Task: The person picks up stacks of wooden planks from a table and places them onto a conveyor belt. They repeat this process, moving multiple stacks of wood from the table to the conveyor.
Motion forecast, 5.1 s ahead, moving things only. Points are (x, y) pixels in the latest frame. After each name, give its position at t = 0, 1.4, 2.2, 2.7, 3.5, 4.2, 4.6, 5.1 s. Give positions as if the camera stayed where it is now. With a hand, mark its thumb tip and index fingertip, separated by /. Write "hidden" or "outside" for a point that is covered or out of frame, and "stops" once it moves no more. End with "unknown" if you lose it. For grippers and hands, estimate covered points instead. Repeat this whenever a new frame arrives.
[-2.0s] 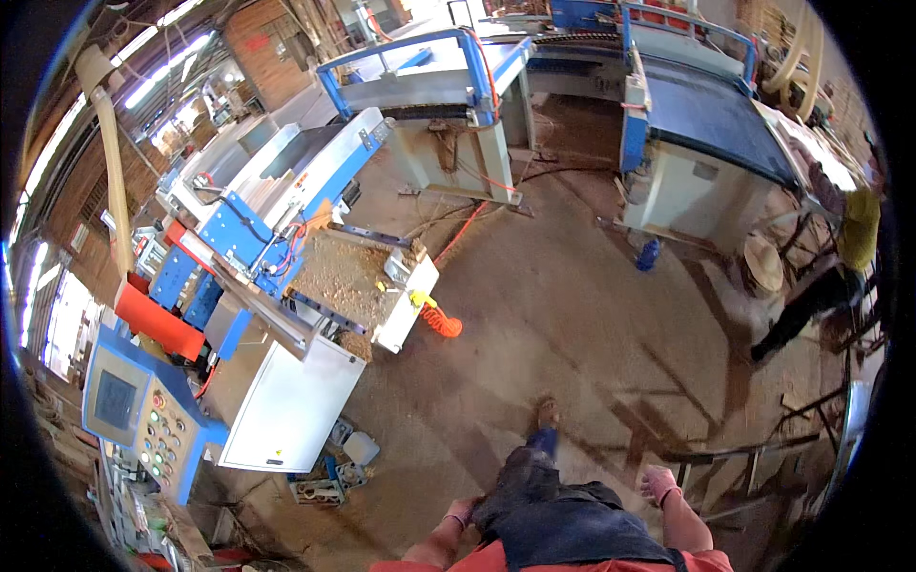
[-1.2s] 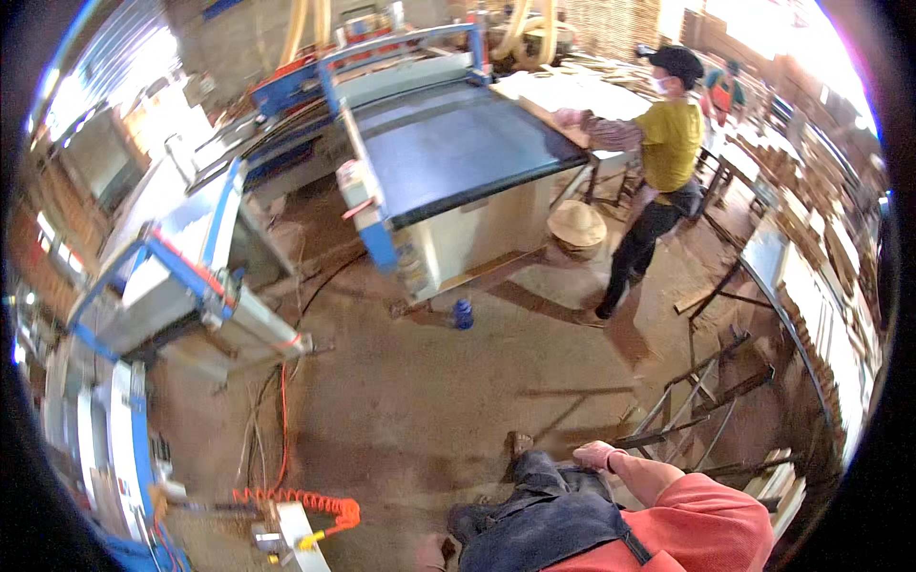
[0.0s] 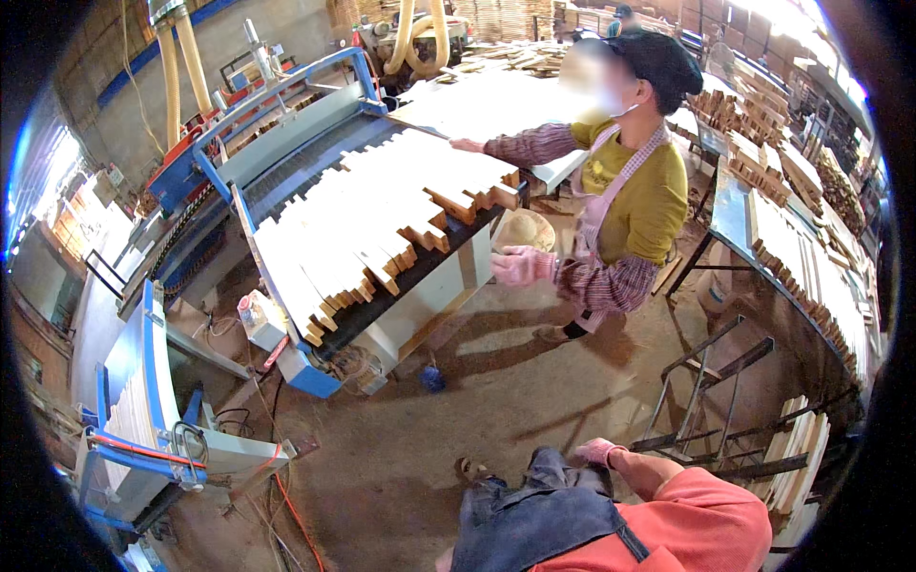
left hand: (457, 543)/(463, 547) (511, 348)/(509, 353) (556, 288)/(556, 292) (590, 298)/(590, 305) (632, 264)/(630, 270) (660, 247)/(658, 254) (677, 222)/(675, 231) (718, 229)/(717, 231)
right hand: (576, 459)/(579, 458) (631, 371)/(627, 380) (665, 325)/(663, 330) (677, 313)/(678, 308) (702, 289)/(698, 291) (751, 286)/(752, 299) (783, 300)/(783, 315) (774, 294)/(770, 300)

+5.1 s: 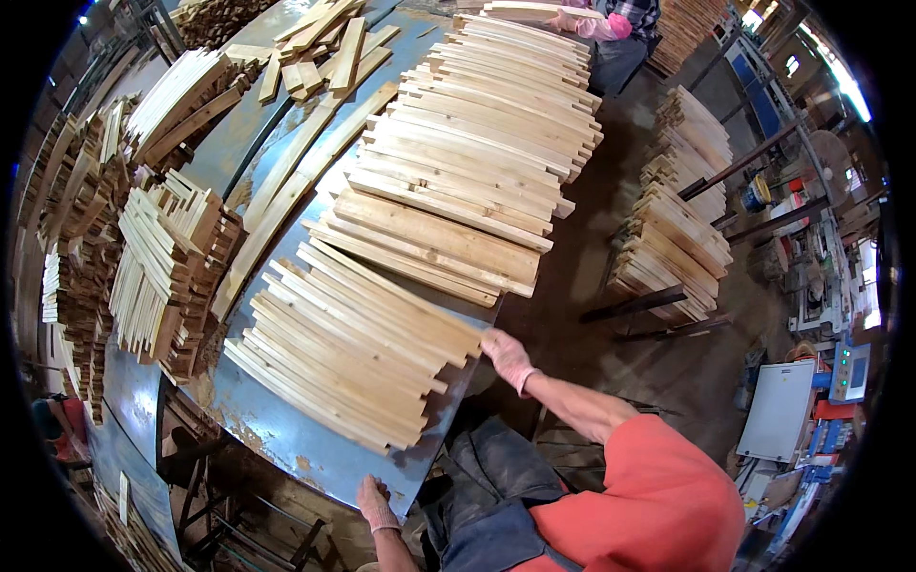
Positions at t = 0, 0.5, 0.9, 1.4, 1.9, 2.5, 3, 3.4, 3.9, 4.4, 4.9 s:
single flat wooden plank: (448, 210) (448, 210) (448, 210) (442, 215) (455, 203) (489, 304) (647, 271) (692, 277) (686, 258) (676, 251) (676, 251)
left hand: (369, 479)/(374, 481) (349, 458)/(354, 464) (317, 416)/(296, 411) (356, 192)/(320, 175) (357, 182)/(323, 170) (386, 210)/(383, 196) (518, 241)/(503, 212) (572, 276)/(568, 263) (569, 293)/(560, 287) (586, 295)/(577, 289) (600, 305)/(579, 303)
right hand: (478, 341)/(478, 339) (479, 348)/(482, 328) (534, 250)/(546, 225) (528, 260)/(533, 234) (548, 244)/(555, 222) (550, 380)/(541, 370) (622, 318)/(616, 315) (687, 267)/(679, 273) (664, 237)/(660, 246) (668, 303)/(671, 289) (680, 264)/(668, 273)

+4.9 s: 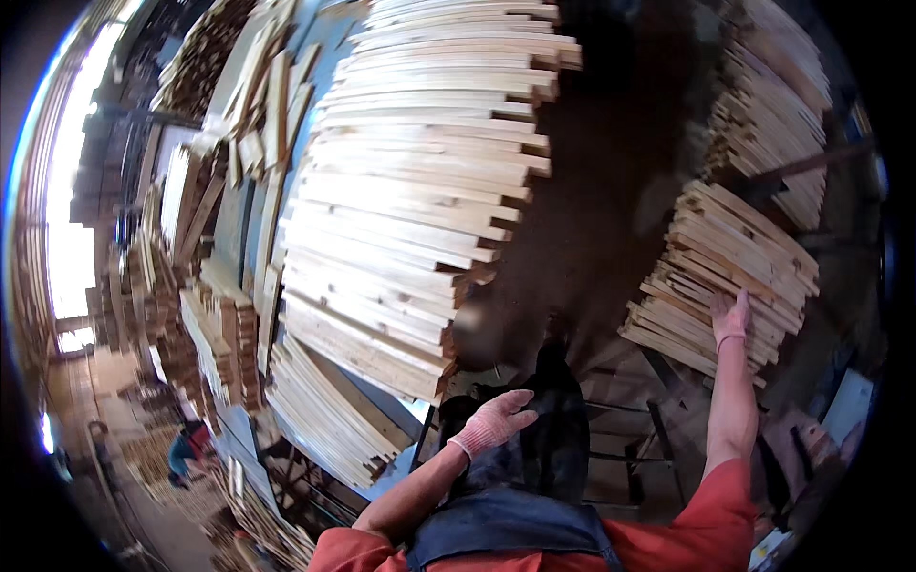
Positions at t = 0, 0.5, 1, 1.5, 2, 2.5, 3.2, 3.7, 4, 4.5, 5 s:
first bundle of pale wooden slats: (332, 418) (332, 418) (332, 418) (332, 407) (354, 412) (326, 487) outside outside outside outside outside
left hand: (535, 415)/(529, 393) (457, 434)/(459, 415) (331, 453)/(328, 452) (332, 437)/(331, 428) (338, 442)/(346, 433) (344, 521)/(347, 509) outside outside outside outside outside
right hand: (745, 288)/(732, 290) (545, 341)/(550, 316) (379, 391)/(388, 362) (352, 380)/(358, 354) (380, 362)/(386, 356) (316, 444)/(320, 441) outside outside outside outside outside

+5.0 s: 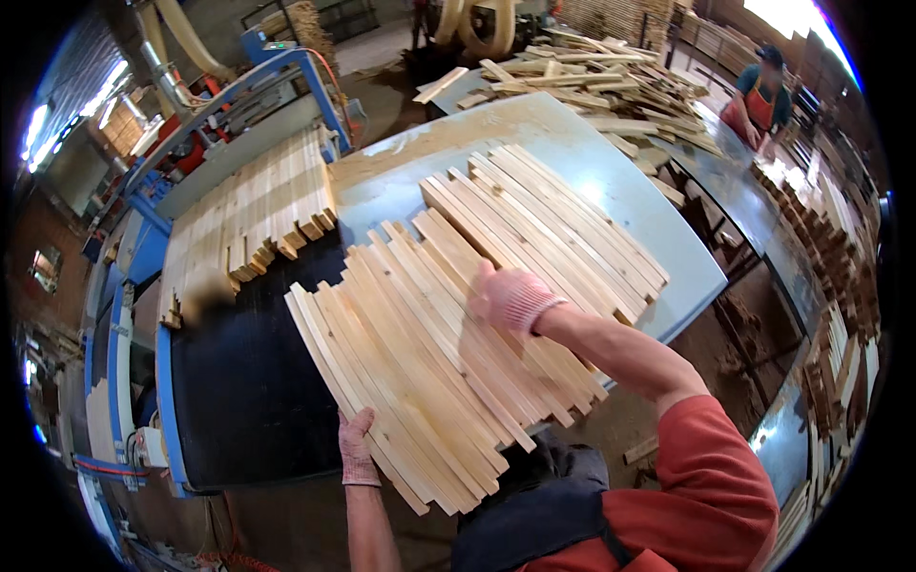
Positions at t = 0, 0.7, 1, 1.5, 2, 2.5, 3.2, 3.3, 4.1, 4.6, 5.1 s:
first bundle of pale wooden slats: (434, 362) (443, 328) (475, 289) (461, 292) stops
small bundle of wooden slats: (551, 233) (571, 226) (588, 213) stops
left hand: (368, 413)/(360, 392) (376, 345)/(387, 338) (394, 301)/(390, 308) (373, 296)/(376, 296) (378, 347)/(387, 334) (377, 346)/(386, 333) (396, 343)/(398, 329) (402, 338)/(396, 322) (387, 335)/(386, 324) stops
right hand: (482, 299)/(498, 281) (609, 197)/(622, 210) (620, 185)/(634, 199) (623, 182)/(636, 195) (624, 178)/(635, 189) (623, 180)/(634, 190) (624, 178)/(629, 187) (629, 176)/(632, 191) stops

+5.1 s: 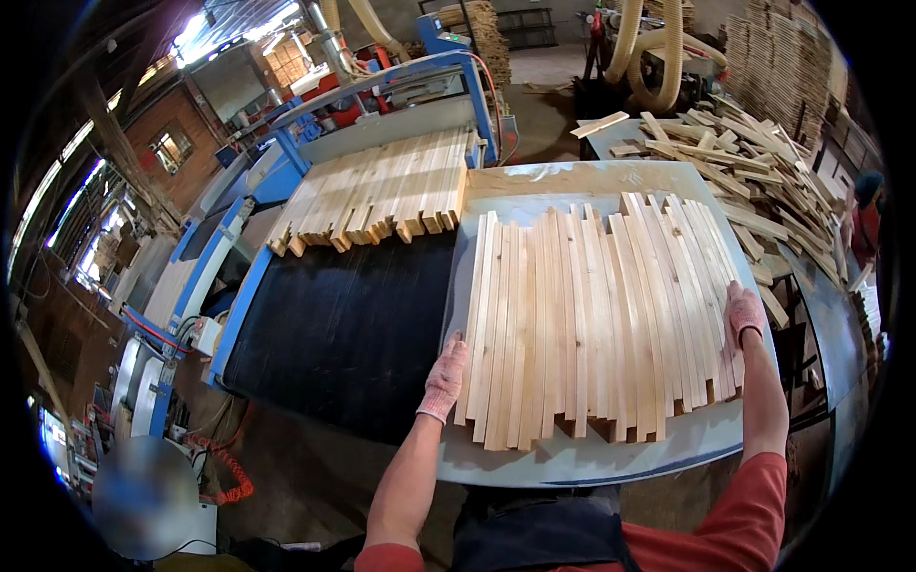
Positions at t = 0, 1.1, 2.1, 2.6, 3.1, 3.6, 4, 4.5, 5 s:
first bundle of pale wooden slats: (544, 325) (544, 325) (544, 325) (544, 325) (544, 325) (535, 325) (545, 331) (555, 331) (608, 274)
small bundle of wooden slats: (683, 306) (683, 306) (683, 306) (683, 306) (683, 306) (680, 298) (687, 292) (695, 291) (716, 295)
left hand: (459, 342)/(462, 332) (457, 357)/(456, 331) (465, 350)/(473, 326) (476, 350)/(477, 325) (486, 331)/(456, 314) (499, 333)/(461, 307) (498, 339)/(463, 307) (489, 328)/(448, 310) (650, 255)/(622, 232)
right hand: (735, 281)/(743, 296) (736, 281)/(743, 296) (737, 276)/(738, 290) (740, 277)/(740, 288) (741, 278)/(746, 296) (734, 287)/(733, 316) (723, 297)/(726, 314) (714, 302)/(716, 316) (697, 301)/(698, 305)

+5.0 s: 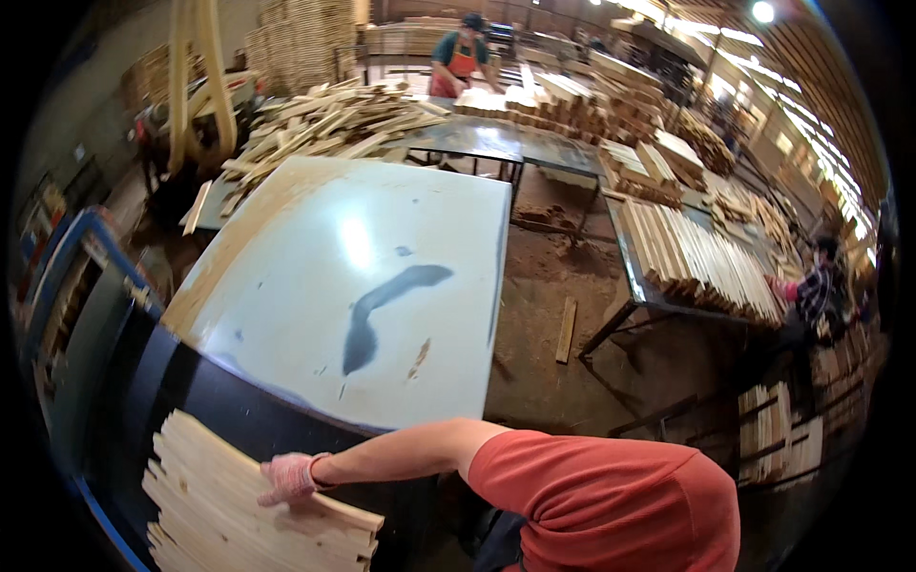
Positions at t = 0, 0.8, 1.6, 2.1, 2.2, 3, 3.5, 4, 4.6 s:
first bundle of pale wooden slats: (215, 551) hidden hidden hidden hidden hidden hidden hidden (524, 365)
small bundle of wooden slats: (265, 493) hidden hidden hidden hidden hidden hidden hidden (464, 317)
second bundle of pale wooden slats: (676, 252) (676, 252) (676, 252) (676, 252) (679, 251) (672, 245) (671, 247) (673, 239) (576, 215)
left hand: (192, 565)/(166, 564) (441, 256)/(430, 257) (638, 261)/(619, 257) (652, 263)/(638, 259) (656, 264)/(641, 263) (638, 248)/(623, 239) (643, 237)/(634, 239) (647, 237)/(639, 242) (560, 227)/(546, 229)
right hand: (268, 504)/(280, 483) (600, 282)/(589, 287) (702, 310)/(705, 311) (724, 318)/(715, 323) (726, 320)/(717, 326) (709, 300)/(707, 301) (702, 275)/(699, 279) (705, 271)/(697, 276) (633, 212)/(628, 215)

